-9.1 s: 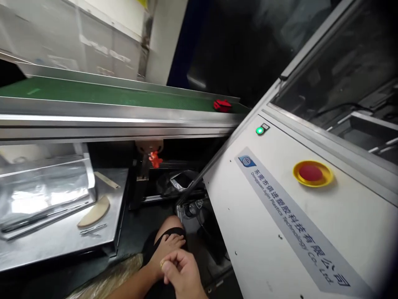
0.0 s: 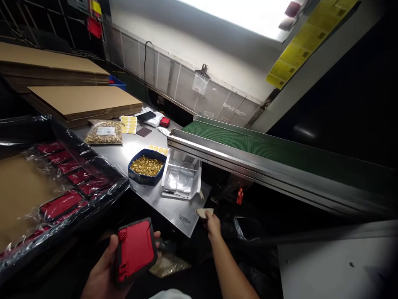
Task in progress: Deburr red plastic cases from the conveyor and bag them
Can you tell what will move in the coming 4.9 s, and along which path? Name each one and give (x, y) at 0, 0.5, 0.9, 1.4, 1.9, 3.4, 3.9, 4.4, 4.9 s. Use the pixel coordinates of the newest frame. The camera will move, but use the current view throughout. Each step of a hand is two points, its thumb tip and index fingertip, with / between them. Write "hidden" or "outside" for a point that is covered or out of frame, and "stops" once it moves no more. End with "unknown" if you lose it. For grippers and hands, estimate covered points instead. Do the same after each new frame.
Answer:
red and black plastic case: (136, 249) (136, 249) (138, 257) (141, 256) (142, 253) (135, 262) (144, 254) (142, 265) (140, 259)
half-round wooden scraper: (205, 213) (200, 207) (157, 259) (157, 263) (185, 238) (191, 208) stops
left hand: (133, 240)/(143, 229) (119, 231)/(146, 219) (127, 233)/(149, 226) (130, 234)/(147, 226) (125, 227)/(152, 222) (117, 240)/(146, 231) (150, 289)/(156, 233) outside/(155, 240) (114, 285)/(139, 226)
right hand: (206, 209)/(205, 212) (196, 209)/(199, 205) (146, 266)/(144, 250) (148, 269)/(145, 248) (173, 241)/(175, 231) (190, 205)/(200, 200) (156, 262)/(159, 232) (154, 267)/(157, 238) outside/(166, 226)

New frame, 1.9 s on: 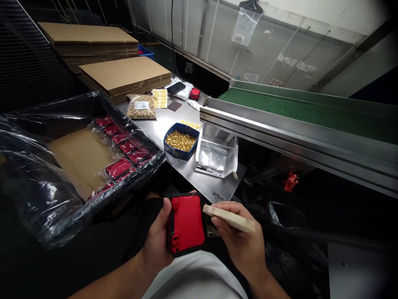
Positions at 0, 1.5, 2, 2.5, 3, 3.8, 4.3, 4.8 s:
red and black plastic case: (186, 223) (180, 228) (190, 226) (189, 236) (186, 230) (193, 230) (195, 230) (178, 231)
half-round wooden scraper: (229, 218) (225, 186) stops
left hand: (169, 196)/(192, 195) (163, 207)/(186, 202) (199, 261)/(199, 207) (197, 277)/(199, 215) (168, 254)/(182, 198) (170, 215)/(180, 201) (171, 208)/(182, 202) (152, 201)/(182, 199)
right hand: (217, 219)/(218, 210) (225, 183)/(235, 179) (204, 239)/(201, 207) (201, 241)/(200, 212) (187, 261)/(209, 203) (192, 263)/(232, 204) (197, 259)/(218, 202) (213, 210)/(193, 222)

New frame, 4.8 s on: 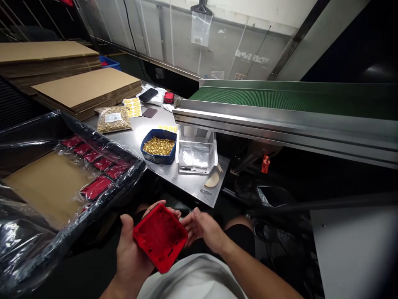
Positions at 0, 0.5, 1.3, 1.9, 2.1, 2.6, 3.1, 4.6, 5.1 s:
red and black plastic case: (160, 237) (158, 238) (159, 247) (163, 254) (166, 258) (167, 263) (171, 267) (165, 261) (166, 263)
small metal clippers: (206, 192) (204, 192) (153, 238) (162, 232) (157, 237) (160, 236) (162, 239) stops
left hand: (127, 212)/(162, 203) (128, 214)/(157, 204) (135, 217)/(164, 209) (140, 217)/(168, 213) (146, 217)/(172, 215) (151, 216)/(175, 216) (157, 217)/(178, 220) (146, 216)/(173, 217) (150, 217)/(176, 219)
right hand: (196, 207)/(181, 224) (205, 195)/(207, 193) (160, 240)/(153, 242) (167, 240)/(162, 234) (162, 246)/(155, 238) (166, 245)/(161, 239) (171, 243)/(163, 239) (169, 247)/(164, 244) (169, 246)/(163, 247)

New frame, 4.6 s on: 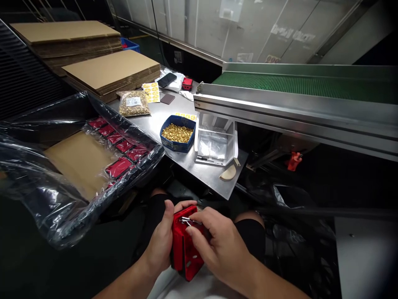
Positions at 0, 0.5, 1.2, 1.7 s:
red and black plastic case: (187, 243) (188, 244) (200, 223) (205, 227)
small metal clippers: (187, 221) (186, 223) (213, 196) (216, 195)
left hand: (170, 198)/(193, 203) (173, 200)/(196, 205) (179, 208)/(181, 195) (198, 226)/(191, 202)
right hand: (193, 231)/(188, 227) (193, 230)/(188, 230) (222, 196)/(213, 206) (222, 190)/(216, 205)

